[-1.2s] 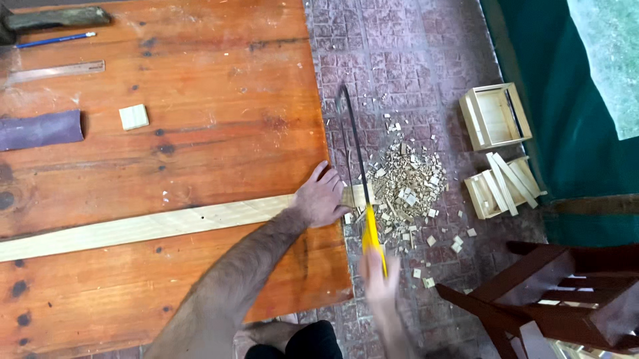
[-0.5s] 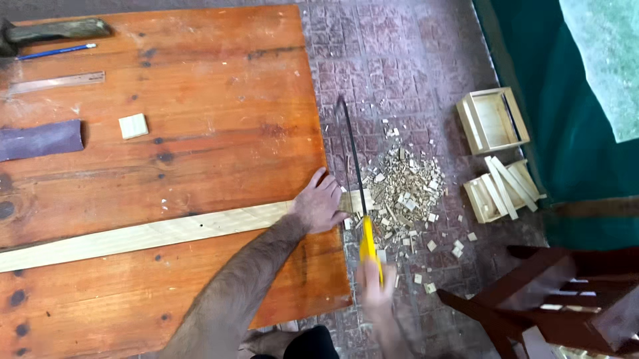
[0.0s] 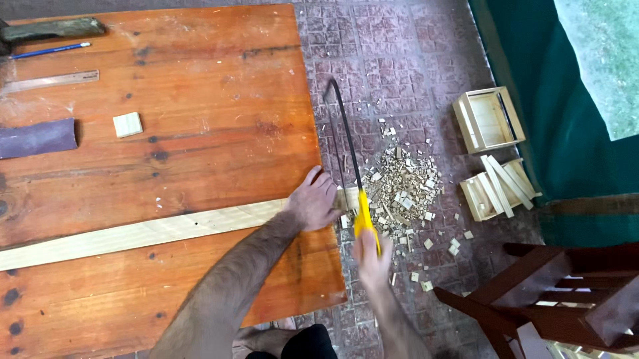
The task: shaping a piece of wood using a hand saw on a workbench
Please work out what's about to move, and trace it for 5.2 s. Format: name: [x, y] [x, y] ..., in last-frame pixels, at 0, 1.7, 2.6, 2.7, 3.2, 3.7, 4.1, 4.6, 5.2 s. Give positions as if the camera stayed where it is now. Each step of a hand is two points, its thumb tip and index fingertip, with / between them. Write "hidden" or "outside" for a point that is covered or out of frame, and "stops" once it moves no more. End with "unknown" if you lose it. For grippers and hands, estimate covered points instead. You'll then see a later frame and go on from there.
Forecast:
hacksaw with yellow handle: [360, 187] [363, 179] [366, 202] [372, 235] [375, 252] [372, 209] [372, 217] [416, 192] [474, 216]
left hand: [345, 214]/[333, 188] [347, 215]/[333, 189] [347, 212]/[333, 187] [350, 213]/[332, 189] [348, 212]/[334, 187] [348, 211]/[334, 186] [347, 212]/[334, 187] [345, 211]/[329, 191] [336, 209]/[338, 205]
right hand: [368, 243]/[358, 255] [370, 239]/[364, 248] [372, 236]/[368, 256] [372, 249]/[366, 261] [379, 301]/[379, 293] [378, 324]/[375, 315] [368, 250]/[366, 246] [423, 258]/[413, 273] [472, 286]/[459, 309]

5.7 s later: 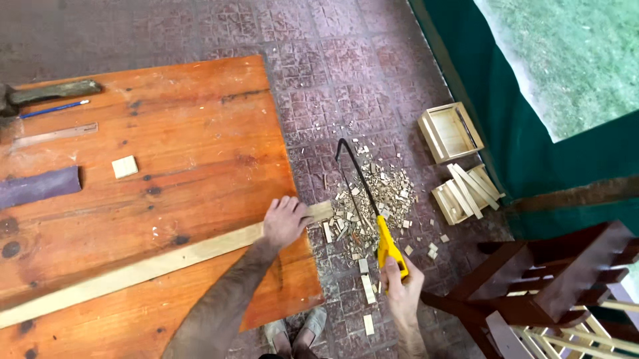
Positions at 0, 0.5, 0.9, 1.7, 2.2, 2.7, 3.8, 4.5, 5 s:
hacksaw with yellow handle: [377, 211] [357, 215] [334, 216] [326, 222] [314, 198] [321, 199] [327, 222] [305, 189] [310, 195]
left hand: [313, 219]/[304, 213] [293, 229]/[283, 212] [302, 228]/[290, 209] [312, 225]/[301, 208] stops
right hand: [390, 260]/[383, 269] [369, 261]/[366, 273] [346, 261]/[341, 278] [336, 268]/[331, 282] [321, 239]/[320, 261] [331, 242]/[326, 257] [341, 267]/[339, 265] [320, 220]/[324, 208] [323, 217]/[325, 209]

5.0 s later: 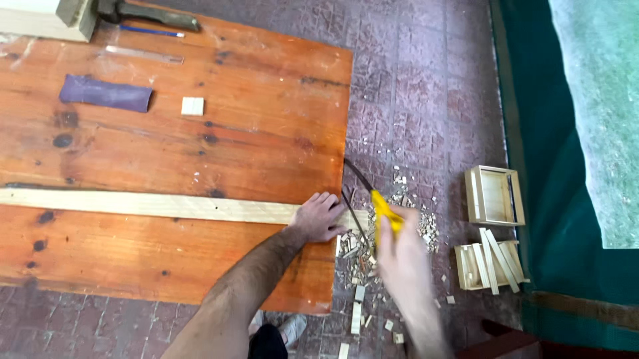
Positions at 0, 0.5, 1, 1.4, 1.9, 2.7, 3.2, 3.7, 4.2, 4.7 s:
hacksaw with yellow handle: [373, 192] [372, 193] [363, 188] [364, 197] [367, 184] [365, 201] [367, 183] [381, 219] [360, 248] [366, 211]
right hand: [380, 220]/[382, 213] [382, 223]/[385, 214] [371, 224]/[376, 213] [368, 244]/[375, 229] [365, 226]/[373, 217] [366, 249]/[374, 238] [366, 225]/[369, 216] [378, 271]/[390, 257] [363, 296]/[349, 318] [363, 262]/[351, 274]

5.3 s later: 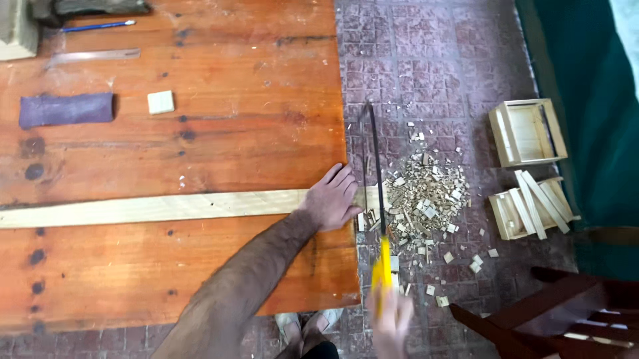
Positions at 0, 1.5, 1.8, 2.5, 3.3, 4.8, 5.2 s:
hacksaw with yellow handle: [383, 230] [378, 190] [387, 242] [384, 237] [381, 220] [378, 176] [378, 188]
right hand: [379, 284]/[372, 285] [385, 250]/[368, 267] [403, 298]/[394, 313] [364, 287]/[382, 283] [379, 272]/[374, 268] [380, 236]/[366, 251] [384, 250]/[372, 271]

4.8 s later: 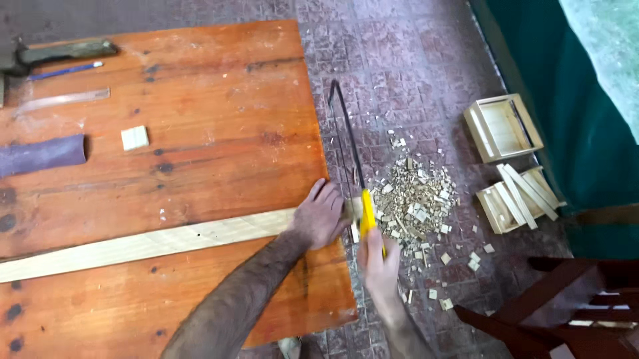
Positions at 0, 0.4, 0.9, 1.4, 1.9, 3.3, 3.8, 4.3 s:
hacksaw with yellow handle: [363, 185] [365, 197] [374, 228] [383, 283] [381, 229] [381, 211] [380, 255] [391, 269]
right hand: [373, 246]/[360, 262] [379, 260]/[369, 282] [386, 266]/[377, 267] [383, 332]/[385, 336] [373, 254]/[364, 262] [386, 271]/[371, 284] [394, 307]/[386, 302] [410, 320]/[396, 338]

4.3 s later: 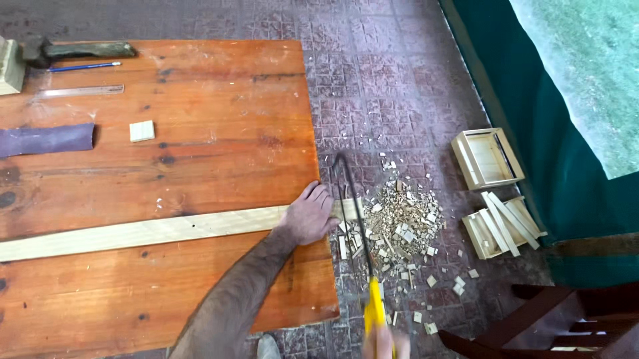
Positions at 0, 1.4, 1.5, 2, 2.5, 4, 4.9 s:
hacksaw with yellow handle: [371, 271] [357, 198] [373, 252] [372, 275] [367, 272] [406, 208] [357, 207]
long pale wooden plank: [177, 228] [176, 227] [174, 232] [177, 226] [173, 243] [156, 244] [163, 233]
left hand: [342, 221]/[330, 197] [342, 223]/[330, 199] [342, 223]/[329, 199] [341, 220]/[334, 189] [342, 214]/[333, 190] [328, 219]/[326, 215] [331, 227]/[325, 201]
right hand: [387, 320]/[374, 339] [366, 253]/[357, 273] [377, 304]/[375, 308] [372, 331]/[367, 338] [382, 324]/[377, 335] [418, 263]/[411, 286] [367, 254]/[358, 278]

